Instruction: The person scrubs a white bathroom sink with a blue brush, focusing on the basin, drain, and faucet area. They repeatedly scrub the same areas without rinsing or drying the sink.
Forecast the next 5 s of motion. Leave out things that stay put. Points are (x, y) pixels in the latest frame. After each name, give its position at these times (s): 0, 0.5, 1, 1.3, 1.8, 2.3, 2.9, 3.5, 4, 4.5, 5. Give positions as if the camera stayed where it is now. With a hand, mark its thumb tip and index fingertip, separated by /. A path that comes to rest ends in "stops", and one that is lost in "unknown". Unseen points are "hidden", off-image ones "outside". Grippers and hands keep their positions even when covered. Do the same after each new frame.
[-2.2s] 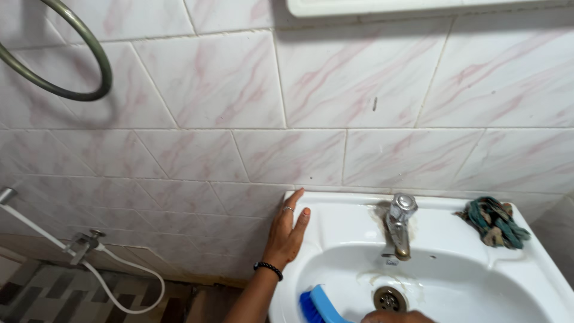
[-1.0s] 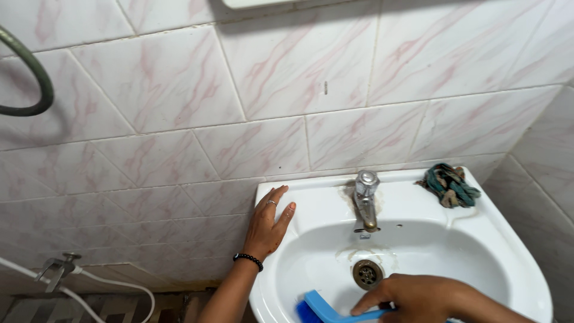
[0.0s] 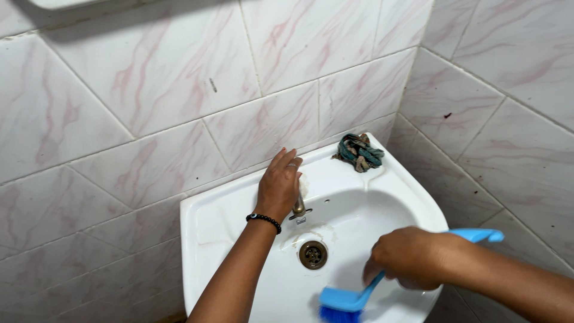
blue scrub brush: (395, 262) (473, 249) (452, 209) (435, 222) (450, 218) (419, 208) (346, 231) (416, 215) (335, 231) (387, 218) (367, 222)
left hand: (298, 174)/(299, 161) (296, 171)/(298, 159) (297, 168)/(300, 156) (296, 167)/(299, 155) (295, 166)/(299, 156) (294, 165)/(298, 155) (296, 166)/(299, 155) (297, 166)/(300, 155) (294, 167)/(298, 154) (294, 166)/(298, 153) (257, 189)/(237, 161)
right hand: (406, 273)/(375, 283) (473, 256)/(432, 257) (435, 222)/(411, 207) (411, 233)/(406, 224) (426, 229)/(427, 230) (399, 225)/(400, 217) (346, 245)/(330, 232) (405, 225)/(390, 213) (334, 245)/(326, 235) (379, 233)/(365, 220) (362, 235)/(348, 224)

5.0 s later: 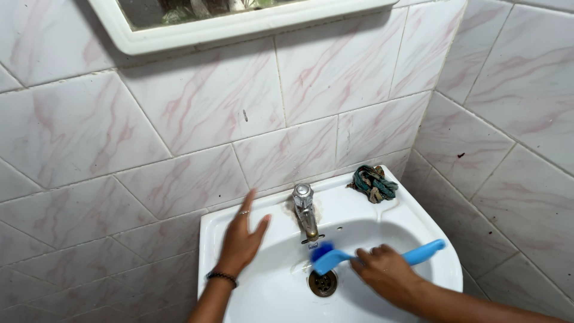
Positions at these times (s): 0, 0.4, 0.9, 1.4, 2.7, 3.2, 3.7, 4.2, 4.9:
blue scrub brush: (377, 260) (364, 268) (329, 275) (351, 270) (330, 273) (332, 270) (329, 276) (323, 271) (330, 270)
left hand: (271, 219)/(254, 191) (253, 258)/(237, 232) (255, 255)/(242, 234) (253, 256)/(241, 234) (251, 253)/(240, 233) stops
right hand: (371, 274)/(357, 261) (362, 282)/(348, 271) (327, 289)/(312, 278) (348, 281)/(330, 272) (332, 284)/(309, 277) (334, 280)/(310, 272) (334, 289)/(306, 276) (327, 283)/(302, 274) (334, 277)/(310, 269)

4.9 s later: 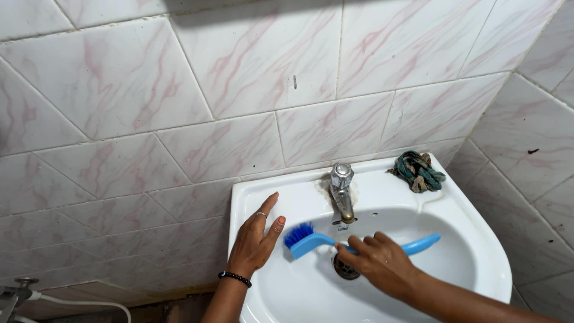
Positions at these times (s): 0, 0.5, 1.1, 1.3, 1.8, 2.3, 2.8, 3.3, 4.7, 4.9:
blue scrub brush: (363, 250) (377, 243) (368, 251) (368, 248) (378, 248) (413, 248) (379, 245) (439, 267) (415, 277) (426, 255)
left hand: (284, 218)/(275, 195) (284, 217)/(275, 195) (284, 217)/(276, 194) (284, 217)/(275, 194) (284, 214)/(276, 192) (286, 214)/(278, 191) (283, 213)/(275, 190) (285, 212)/(277, 189) (310, 218)/(295, 189) (341, 212)/(314, 162)
right hand: (366, 258)/(342, 245) (372, 254)/(347, 239) (366, 261)/(342, 244) (363, 259)/(340, 242) (373, 257)/(346, 238) (403, 256)/(380, 242) (378, 254)/(357, 241) (421, 267)/(404, 252) (388, 273)/(384, 271) (403, 257)/(403, 255)

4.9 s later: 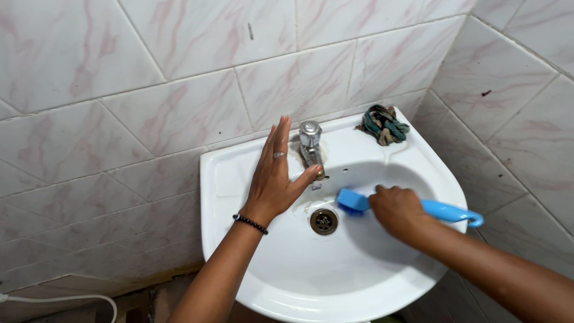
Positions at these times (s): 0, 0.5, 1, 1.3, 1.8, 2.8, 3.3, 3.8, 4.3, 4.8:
blue scrub brush: (405, 206) (342, 238) (378, 227) (346, 237) (378, 227) (377, 221) (365, 209) (400, 228) (428, 215) (406, 239)
left hand: (317, 170)/(286, 121) (334, 157)/(329, 131) (323, 156)/(325, 125) (320, 154)/(325, 124) (319, 154)/(324, 123) (317, 151)/(323, 120) (315, 152)/(321, 121) (314, 152)/(321, 121) (338, 161)/(333, 133) (361, 155)/(369, 138)
right hand: (384, 211)/(384, 209) (339, 239)/(334, 237) (359, 229)/(356, 223) (339, 238)/(330, 232) (360, 228)/(355, 222) (361, 221)/(353, 214) (353, 211)/(340, 203) (374, 226)/(366, 224) (402, 214)/(393, 208) (389, 233)/(370, 221)

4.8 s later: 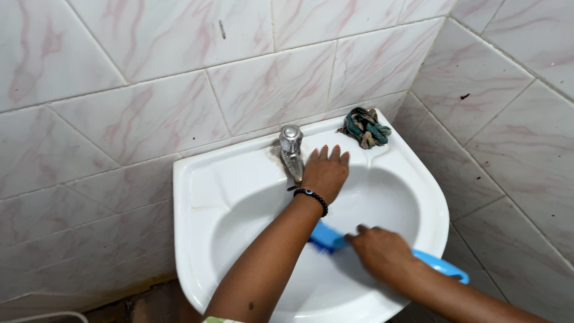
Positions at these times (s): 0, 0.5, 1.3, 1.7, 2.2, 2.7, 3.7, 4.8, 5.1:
blue scrub brush: (387, 251) (447, 221) (465, 209) (414, 256) (405, 223) (381, 211) (337, 227) (315, 246) (337, 236)
left hand: (338, 168)/(345, 151) (327, 162)/(348, 154) (323, 166)/(351, 153) (323, 171)/(352, 154) (333, 171)/(347, 159) (323, 177)/(329, 168) (282, 201)/(288, 180) (226, 209)/(224, 195) (221, 207)/(220, 193)
right hand: (370, 246)/(351, 235) (424, 212)/(399, 198) (442, 213)/(413, 195) (396, 256)/(373, 240) (383, 224)/(373, 212) (376, 217)/(350, 206) (331, 235)/(307, 224) (315, 263)/(293, 261) (332, 250)/(313, 251)

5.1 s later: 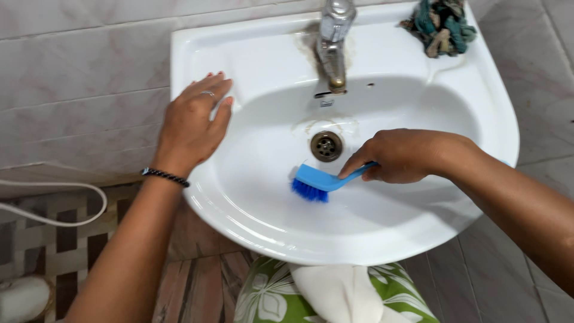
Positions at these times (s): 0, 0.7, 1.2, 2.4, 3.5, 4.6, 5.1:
blue scrub brush: (368, 167) (362, 166) (404, 156) (309, 175) (337, 137) (350, 151) (343, 155)
left hand: (228, 101)/(229, 84) (226, 101)/(228, 89) (222, 101)/(230, 92) (222, 96)/(227, 84) (218, 99)/(221, 88) (222, 105)/(227, 98) (221, 106)/(226, 99)
right hand: (358, 182)/(332, 178) (353, 166)/(317, 159) (381, 157)/(346, 151) (310, 186)/(283, 172) (329, 151)/(300, 134) (342, 158)/(310, 137) (339, 162)/(311, 140)

